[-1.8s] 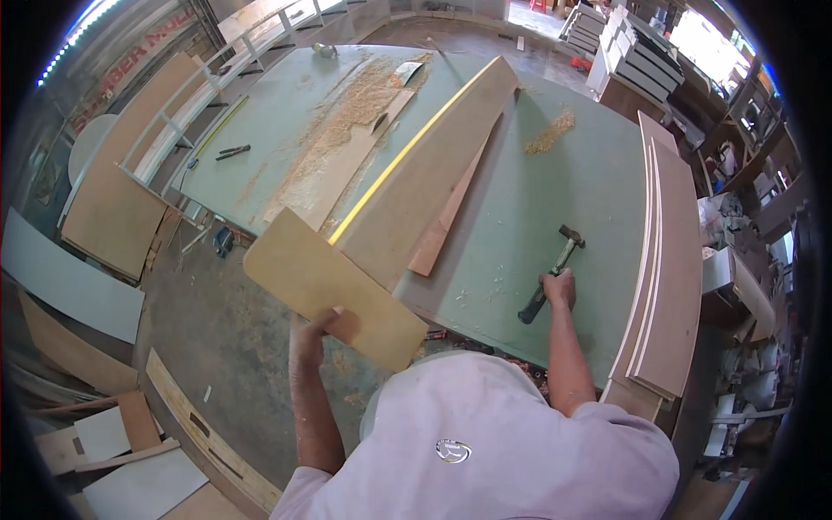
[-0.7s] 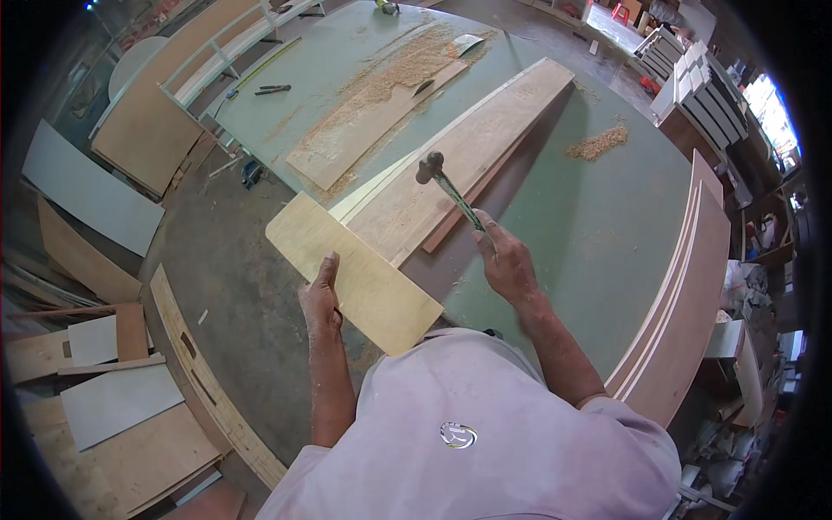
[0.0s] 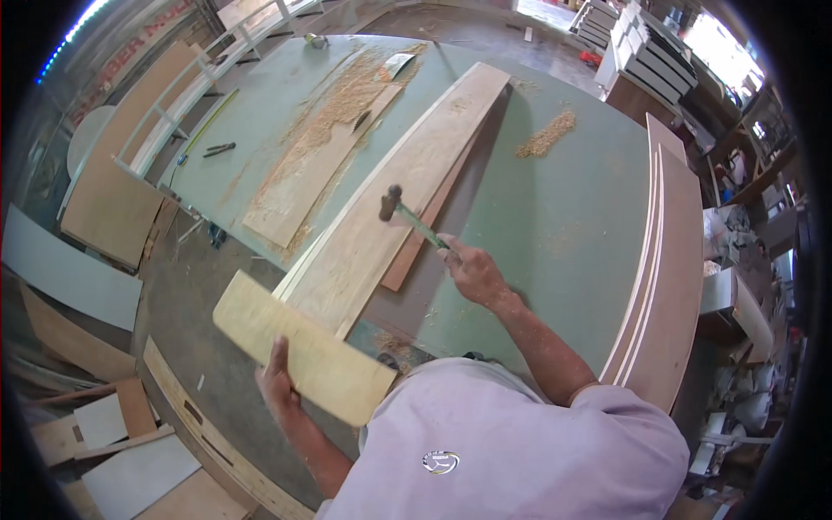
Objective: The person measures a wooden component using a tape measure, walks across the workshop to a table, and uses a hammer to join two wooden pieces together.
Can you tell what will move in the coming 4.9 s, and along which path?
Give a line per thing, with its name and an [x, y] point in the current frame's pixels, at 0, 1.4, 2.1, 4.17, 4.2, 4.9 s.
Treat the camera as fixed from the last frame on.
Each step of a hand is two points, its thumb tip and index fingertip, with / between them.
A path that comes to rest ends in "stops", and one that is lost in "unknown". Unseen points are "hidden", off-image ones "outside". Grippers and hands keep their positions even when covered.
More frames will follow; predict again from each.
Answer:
hammer with black grip: [435, 239] [582, 266] [588, 284] stops
long T-shaped wooden saw fence: [383, 198] [404, 159] [424, 212] [572, 300] [571, 297] [481, 267]
left hand: [281, 341]/[280, 338] [280, 328]/[255, 316] [377, 325]/[381, 308] [538, 341]/[515, 318] [538, 341]/[515, 318] [428, 322]/[418, 301]
right hand: [444, 255]/[444, 238] [588, 265]/[601, 263] [400, 325]/[405, 314] [500, 447]/[504, 440] [499, 446]/[503, 440] [457, 414]/[451, 397]

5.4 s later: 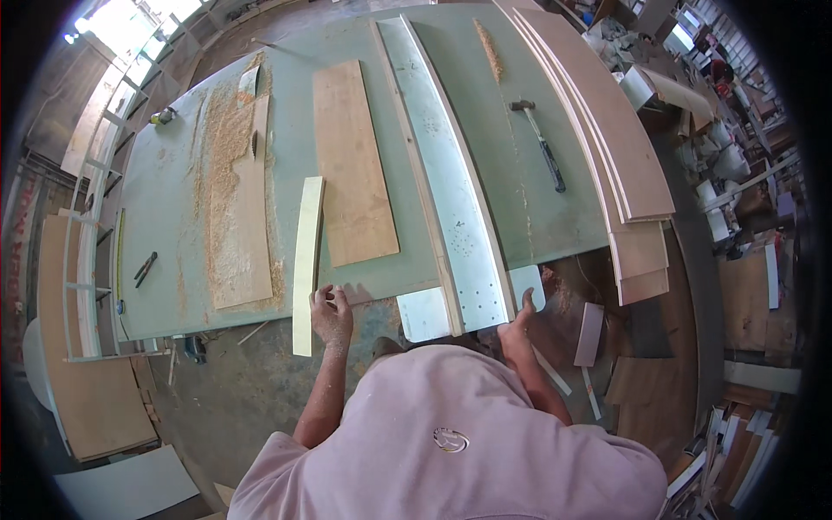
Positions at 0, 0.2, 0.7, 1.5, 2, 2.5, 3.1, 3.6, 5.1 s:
long T-shaped wooden saw fence: [452, 179] [448, 180] [447, 171] [460, 151] [460, 139] [455, 132] [462, 133] stops
narrow pale laminated wood strip: [306, 265] [306, 265] [309, 245] [318, 135] [330, 130] stops
left hand: [339, 289]/[331, 288] [332, 285]/[318, 284] [326, 266]/[296, 256] [313, 136]/[315, 125] [329, 132]/[331, 121] [332, 134]/[332, 118] [336, 135]/[339, 117] [331, 134]/[334, 118] [336, 127]/[334, 113]
right hand: [530, 288]/[513, 283] [528, 290]/[514, 289] [531, 290]/[515, 289] [523, 296]/[550, 304] [503, 269]/[532, 272] [497, 224]/[510, 233] [507, 225]/[521, 233] stops

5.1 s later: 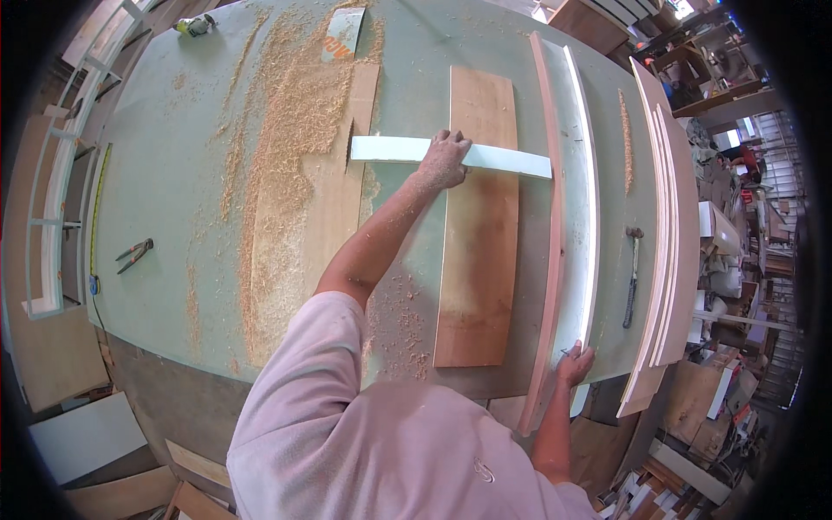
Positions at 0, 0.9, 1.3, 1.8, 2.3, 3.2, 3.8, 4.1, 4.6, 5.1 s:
long T-shaped wooden saw fence: [576, 227] [572, 236] [573, 243] [562, 248] [560, 248] [554, 243] [556, 245] [544, 235] [543, 241] [543, 241]
narrow pale laminated wood strip: [451, 153] [452, 158] [456, 158] [459, 158] [461, 158] [462, 159] [469, 158] [450, 152] [463, 157] [463, 157]
left hand: [464, 169]/[467, 147] [462, 176]/[467, 150] [457, 173]/[463, 147] [457, 174]/[465, 148] [456, 172]/[465, 147] [466, 174]/[468, 148] [466, 173]/[468, 146] [444, 166]/[453, 131] [410, 222]/[398, 195] [402, 350]/[389, 339]
right hand: [579, 342]/[583, 351] [576, 345]/[583, 353] [576, 340]/[584, 342] [573, 338]/[579, 340] [570, 339]/[577, 341] [569, 338]/[579, 337] [568, 335]/[577, 332] [560, 327]/[571, 321] [549, 428]/[537, 421] [529, 387]/[521, 377]

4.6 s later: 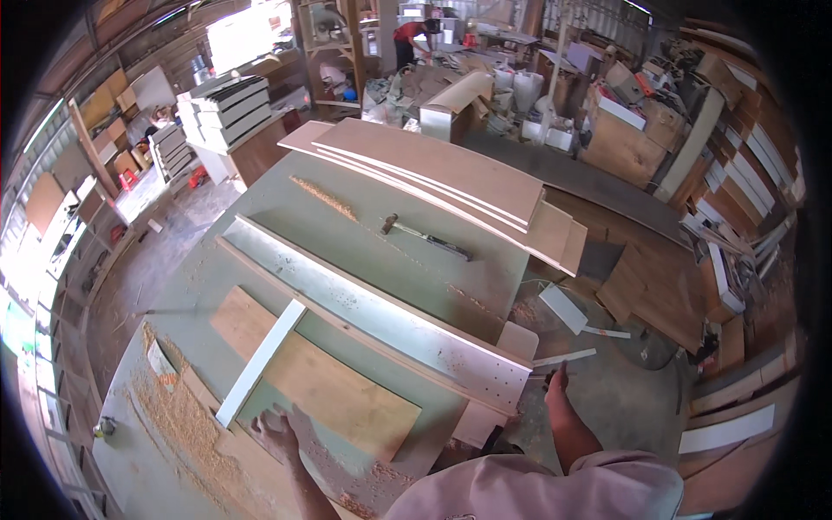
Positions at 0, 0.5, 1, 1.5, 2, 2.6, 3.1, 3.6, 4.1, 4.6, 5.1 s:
hammer with black grip: [425, 238] [425, 238] [425, 238] [425, 238] [425, 238] [428, 238] [404, 240] [323, 253] [338, 197] [329, 242] [452, 289]
long T-shaped wooden saw fence: [370, 312] [370, 312] [370, 312] [370, 312] [371, 330] [367, 326] [357, 322] [351, 314] [350, 315] [350, 314] [373, 333]
left hand: [283, 419]/[261, 414] [361, 478]/[346, 481] [431, 495]/[416, 499] [431, 471]/[418, 476] [396, 349]/[379, 364] [377, 346]/[375, 359] [347, 329]/[346, 342] [349, 329]/[349, 342] [350, 330]/[349, 343] [350, 330]/[349, 341] [366, 341]/[367, 357]
right hand: [562, 358]/[555, 366] [513, 367]/[501, 371] [505, 373]/[497, 378] [539, 345]/[537, 344] [518, 283]/[516, 278] [440, 255]/[438, 237] [408, 253]/[404, 250] [332, 260]/[339, 255] [337, 220]/[342, 222] [342, 250]/[348, 248] [469, 291]/[471, 291]

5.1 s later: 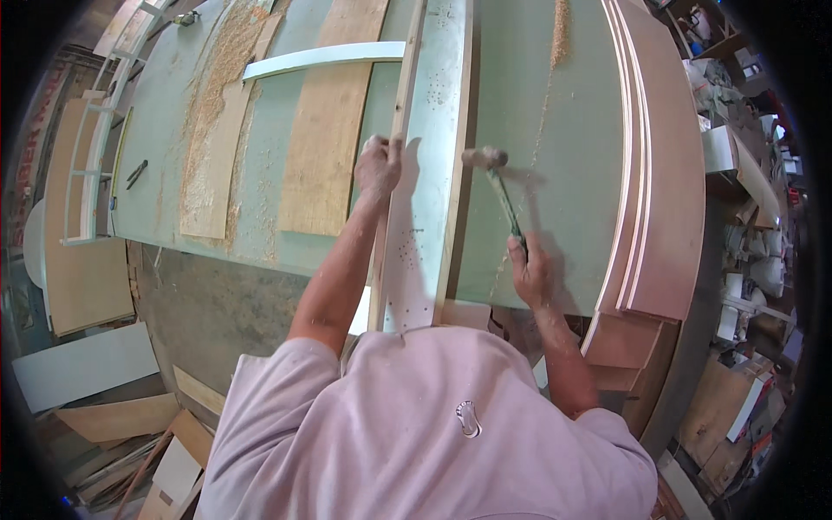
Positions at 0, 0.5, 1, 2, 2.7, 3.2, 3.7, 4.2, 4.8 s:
hammer with black grip: [510, 214] [470, 272] [468, 259] [510, 264] [507, 273] stops
rectangular plywood board: [326, 114] [326, 114] [326, 114] [326, 114] [343, 107] [355, 124] [365, 115] stops
left hand: [399, 137]/[387, 148] [387, 206]/[377, 219] [387, 204]/[375, 217] [387, 201]/[374, 211] [358, 168]/[329, 139] [373, 197]/[354, 167] [378, 189]/[361, 159] [366, 119]/[352, 95] [313, 61]/[317, 36]
right hand: [514, 239]/[520, 243] [477, 296]/[488, 288] [475, 290]/[493, 287] [511, 265]/[501, 281] [489, 335]/[497, 342] [469, 351]/[482, 352] [451, 366]/[465, 371] [436, 407]/[440, 412] [401, 424]/[401, 427]

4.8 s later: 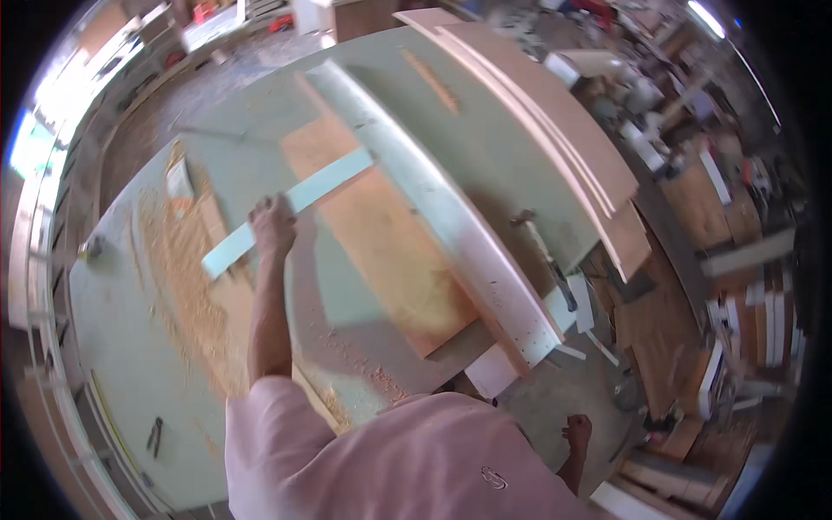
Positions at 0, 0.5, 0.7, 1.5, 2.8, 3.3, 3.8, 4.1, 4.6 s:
narrow pale laminated wood strip: [286, 205] [451, 172] [506, 191] stops
left hand: [290, 222]/[279, 196] [451, 178]/[468, 155] [540, 196]/[550, 166] unknown
right hand: [571, 412]/[572, 416] [539, 426]/[538, 431] [499, 471]/[504, 472] [535, 459]/[530, 462] [579, 471]/[575, 472] [592, 455]/[593, 452] [630, 398]/[628, 395] [608, 387]/[605, 385] [642, 271]/[639, 274]

